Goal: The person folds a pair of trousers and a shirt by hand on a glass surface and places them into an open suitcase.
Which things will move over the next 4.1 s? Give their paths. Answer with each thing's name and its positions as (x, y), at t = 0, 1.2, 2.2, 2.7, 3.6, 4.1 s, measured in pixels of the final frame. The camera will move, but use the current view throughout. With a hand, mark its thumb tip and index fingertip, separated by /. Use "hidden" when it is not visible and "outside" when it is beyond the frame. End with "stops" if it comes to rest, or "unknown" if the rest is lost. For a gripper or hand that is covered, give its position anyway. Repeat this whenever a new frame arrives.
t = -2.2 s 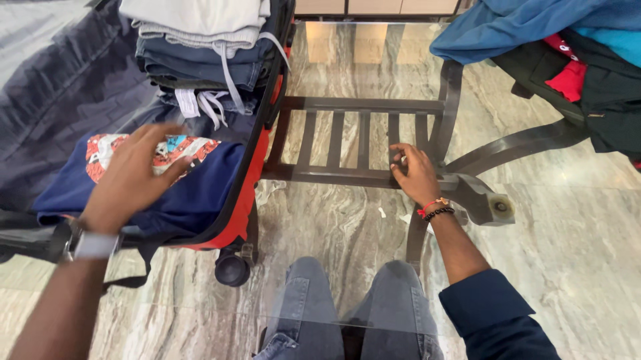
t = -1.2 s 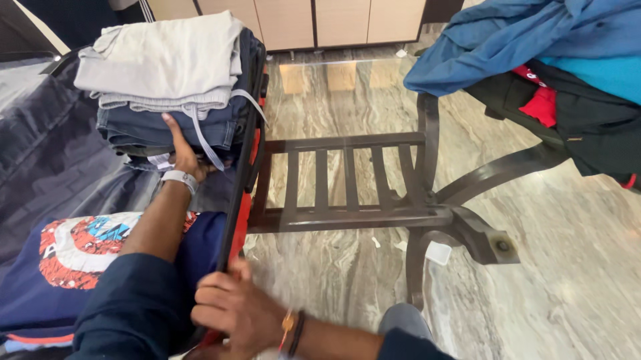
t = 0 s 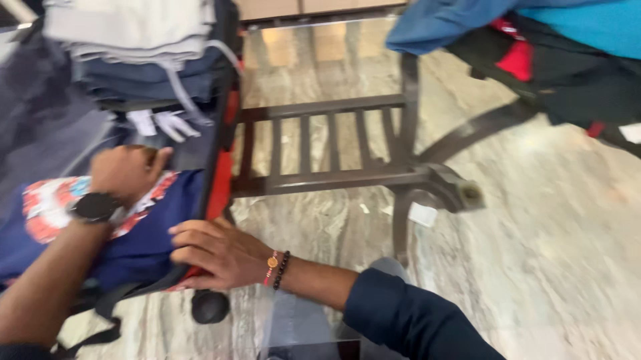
blue long-sleeved shirt: (456, 17) (456, 17) outside (393, 152) (421, 215) (408, 217)
left hand: (167, 152)/(151, 164) (379, 179)/(367, 151) (379, 176)/(371, 146) (356, 158)/(351, 150) (354, 185)/(347, 159) (339, 194)/(341, 199)
right hand: (184, 289)/(174, 259) (478, 106)/(484, 80) (505, 45)/(501, 48) (447, 167)/(448, 184) (522, 156)/(523, 143) (472, 164)/(481, 144)

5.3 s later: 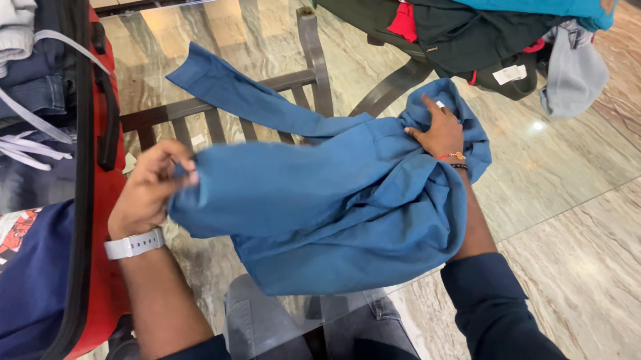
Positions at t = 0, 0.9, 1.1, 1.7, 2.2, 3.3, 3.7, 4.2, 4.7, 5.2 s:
blue long-sleeved shirt: (340, 195) (423, 192) (409, 195) (359, 210) (349, 188) (335, 181) stops
left hand: (202, 179)/(191, 163) (358, 251)/(374, 242) (315, 218)/(313, 187) (246, 203)/(252, 183) (201, 170)/(206, 159) (204, 170)/(183, 154) (196, 156)/(175, 139) (179, 184)/(170, 136) (168, 179)/(171, 151) (171, 174)/(161, 144)
right hand: (408, 131)/(428, 96) (551, 133)/(561, 121) (553, 138)/(566, 115) (399, 162)/(389, 135) (438, 82)/(446, 80) (403, 107)/(409, 91) (389, 111)/(407, 87) (392, 107)/(410, 84) stops

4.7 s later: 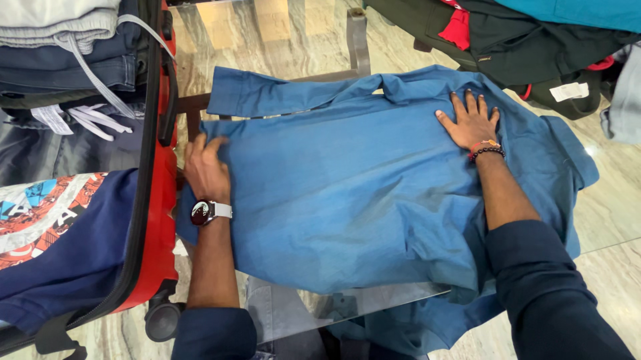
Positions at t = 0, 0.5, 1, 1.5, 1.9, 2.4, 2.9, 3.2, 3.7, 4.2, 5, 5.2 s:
blue long-sleeved shirt: (373, 185) (374, 186) (374, 187) (373, 193) (371, 191) (373, 196) (377, 197) (379, 198) (383, 198) (385, 204) (377, 212) (379, 210)
left hand: (218, 166)/(224, 140) (220, 162)/(215, 133) (228, 147)/(213, 133) (217, 164)/(196, 140) (214, 148)/(209, 152) (208, 171)/(203, 157) (225, 157)/(235, 139) (288, 176)/(283, 147) (257, 222)/(234, 220) (241, 237)/(233, 207) (211, 302)/(217, 272) (221, 300)/(222, 256)
right hand: (437, 114)/(453, 93) (438, 113)/(453, 93) (478, 106)/(485, 105) (472, 109)/(494, 87) (495, 84)/(486, 78) (514, 85)/(493, 106) (482, 116)/(506, 104) (469, 136)/(472, 115) (457, 156)/(466, 123) (452, 153)/(459, 126) (455, 145)/(465, 120) (454, 141)/(464, 118)

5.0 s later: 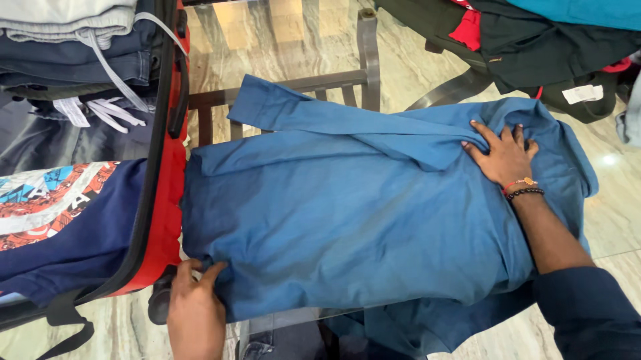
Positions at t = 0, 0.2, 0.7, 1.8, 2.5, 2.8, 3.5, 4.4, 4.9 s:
blue long-sleeved shirt: (381, 210) (382, 208) (377, 195) (380, 169) (381, 179) (372, 184) (377, 193) (375, 207) (379, 203)
left hand: (214, 290)/(221, 261) (224, 287)/(226, 245) (264, 168)/(238, 151) (233, 201)/(210, 187) (204, 234)/(211, 218) (219, 241)/(199, 220) (218, 264)/(193, 221) (225, 306)/(224, 266) (265, 201)/(256, 167)
right hand: (462, 146)/(473, 122) (462, 143)/(473, 120) (459, 136)/(468, 112) (481, 139)/(502, 102) (605, 178)/(595, 174) (575, 176)/(570, 171) (577, 181)/(571, 178) (579, 188)/(576, 180) (479, 142)/(500, 110)

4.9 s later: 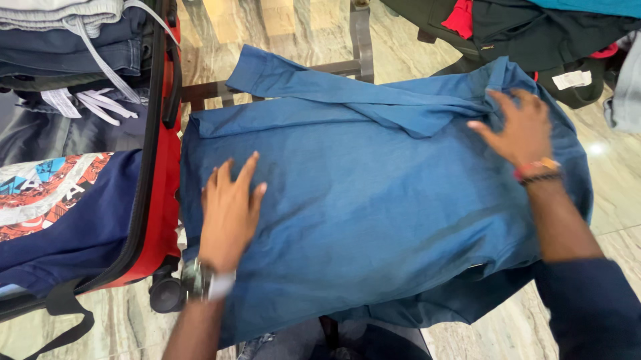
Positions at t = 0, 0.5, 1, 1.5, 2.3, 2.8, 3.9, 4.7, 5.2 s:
blue long-sleeved shirt: (376, 190) (374, 179) (372, 175) (376, 178) (376, 179) (375, 179) (369, 177) stops
left hand: (262, 190)/(251, 156) (254, 134)/(232, 115) (230, 128)/(227, 115) (239, 155)/(190, 142) (233, 155)/(191, 159) (217, 170)/(193, 132) (267, 143)/(270, 129) (393, 342)/(398, 306) (407, 345)/(407, 335)
right hand: (473, 128)/(493, 96) (444, 98)/(459, 79) (445, 95)/(460, 79) (447, 95)/(462, 78) (448, 95)/(462, 79) (448, 94)/(463, 78) (463, 140)/(473, 112) (578, 238)/(618, 230) (572, 230)/(582, 199)

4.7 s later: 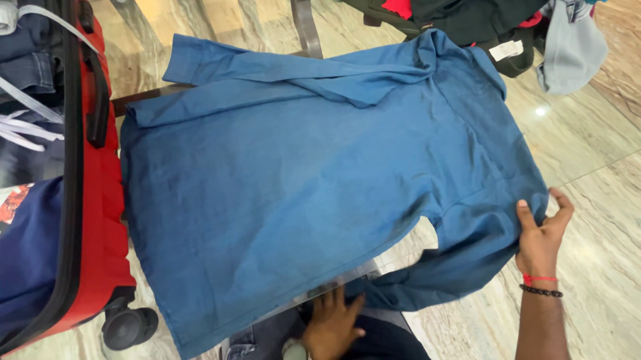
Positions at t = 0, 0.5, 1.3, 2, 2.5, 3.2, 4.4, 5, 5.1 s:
blue long-sleeved shirt: (320, 175) (319, 174) (312, 178) (317, 176) (324, 171) (319, 143) (323, 149) (326, 151) (329, 152)
left hand: (365, 333)/(366, 296) (374, 335)/(375, 325) (231, 332)/(216, 273) (201, 340)/(212, 295) (153, 300)/(173, 273) (150, 212)/(148, 190) (399, 309)/(397, 290) (376, 316)/(409, 279) (328, 246)/(341, 200)
right hand: (521, 204)/(553, 192) (513, 198)/(518, 167) (508, 149)/(511, 150) (524, 150)/(520, 148) (527, 148)/(525, 153) (464, 102)/(472, 103) (476, 102)/(483, 99) stops

